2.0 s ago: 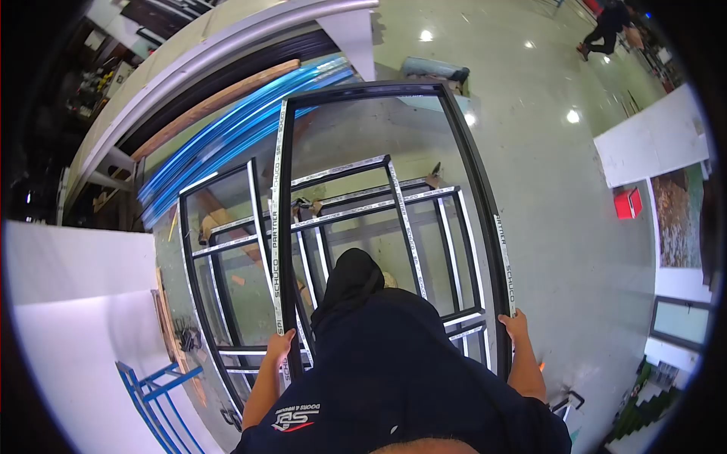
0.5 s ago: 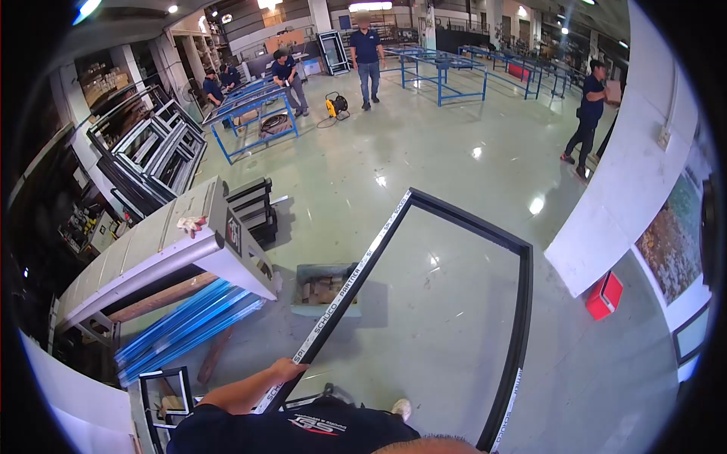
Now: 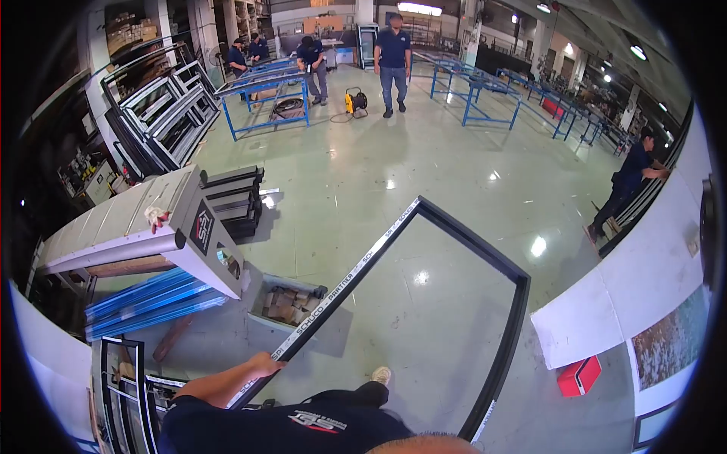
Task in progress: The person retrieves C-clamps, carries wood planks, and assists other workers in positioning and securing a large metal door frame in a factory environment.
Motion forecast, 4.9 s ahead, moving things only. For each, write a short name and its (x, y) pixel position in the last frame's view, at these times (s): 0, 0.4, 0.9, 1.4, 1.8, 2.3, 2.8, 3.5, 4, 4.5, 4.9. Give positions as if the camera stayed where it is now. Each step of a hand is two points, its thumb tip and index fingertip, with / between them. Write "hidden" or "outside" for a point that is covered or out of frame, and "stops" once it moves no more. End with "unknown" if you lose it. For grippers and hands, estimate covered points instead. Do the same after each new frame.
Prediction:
large black metal door frame: (392, 358) (450, 313) (498, 258) (488, 206) (499, 181) (538, 144) (538, 135) (549, 133) (563, 135) (574, 134) (567, 128)
left hand: (290, 359)/(280, 360) (372, 281)/(356, 289) (411, 231)/(398, 236) (465, 168)/(453, 174) (483, 143)/(473, 147) (507, 123)/(503, 126) (508, 105)/(502, 112) (527, 101)/(526, 109) (528, 109)/(526, 114) (528, 102)/(529, 107) (532, 96)/(539, 102)
right hand: (449, 448)/(456, 446) (493, 404)/(496, 406) (534, 330)/(538, 338) (539, 287)/(542, 272) (536, 233)/(539, 231) (566, 197)/(569, 200) (571, 169)/(575, 174) (586, 166)/(588, 171) (592, 169)/(595, 174) (591, 165)/(595, 169) (594, 163)/(598, 167)

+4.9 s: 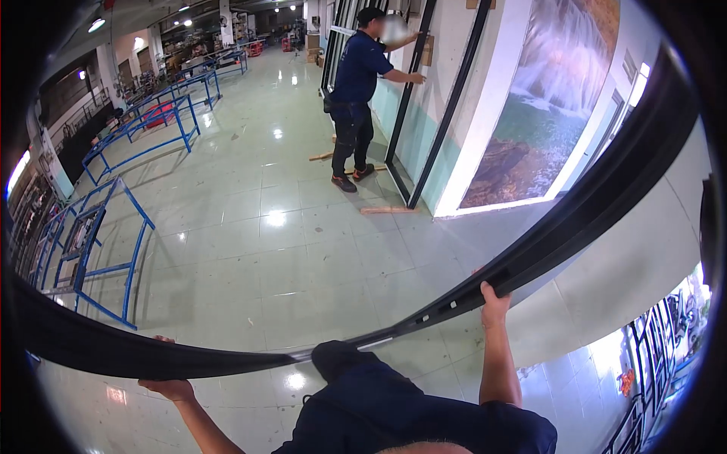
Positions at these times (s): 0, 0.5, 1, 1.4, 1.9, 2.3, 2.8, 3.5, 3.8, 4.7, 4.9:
large black metal door frame: (335, 318) (367, 198) (368, 131) (362, 106) (386, 103) (391, 107) (395, 111) (428, 125) (405, 120) (436, 79) (435, 80)
left hand: (137, 384)/(150, 338) (177, 212)/(206, 190) (245, 125)/(263, 118) (286, 85)/(303, 83) (333, 77)/(348, 83) (346, 84)/(358, 90) (354, 88)/(365, 94) (347, 92)/(356, 95) (334, 97)/(341, 101) (351, 88)/(358, 92) (351, 90)/(358, 92)
right hand: (483, 283)/(491, 271) (496, 223)/(508, 210) (481, 168)/(492, 163) (463, 151)/(475, 147) (465, 146)/(477, 147) (459, 142)/(469, 142) (459, 144)/(466, 143) (456, 139)/(462, 135) (454, 141)/(460, 139) (462, 168)/(470, 171) (462, 168)/(470, 171)

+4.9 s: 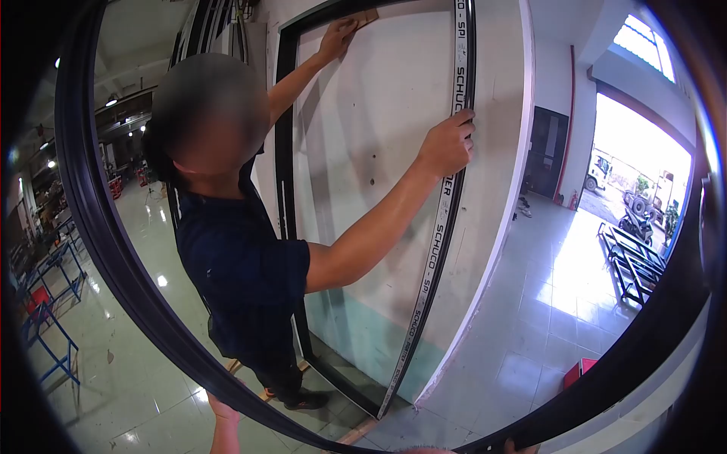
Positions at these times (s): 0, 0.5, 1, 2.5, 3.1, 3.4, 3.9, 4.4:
large black metal door frame: (369, 272) (367, 278) (362, 295) (361, 442) (315, 369) (305, 347) (308, 336) (320, 343)
left hand: (209, 378)/(224, 374) (211, 379)/(227, 375) (206, 382)/(226, 381) (206, 334)/(237, 332) (219, 247)/(243, 250) (231, 235)/(247, 239) (247, 232)/(261, 237) (253, 231)/(266, 234)
right hand: (506, 440)/(515, 431) (508, 440)/(517, 431) (507, 442)/(518, 430) (545, 429)/(551, 414) (447, 412)/(460, 401) (398, 386)/(414, 379) (388, 366)/(402, 360) (394, 352)/(407, 348)

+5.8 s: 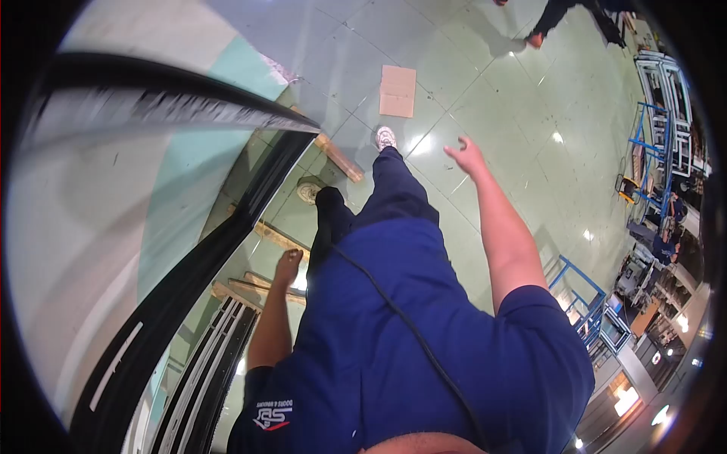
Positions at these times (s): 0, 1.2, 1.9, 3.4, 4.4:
folded brown cardboard piece: (398, 91) (391, 86) (477, 226) hidden hidden
left hand: (299, 251)/(296, 248) (369, 304)/(364, 317) (435, 260)/(421, 251) unknown
right hand: (443, 149)/(459, 140) (397, 90)/(412, 90) (477, 209)/(468, 199) unknown

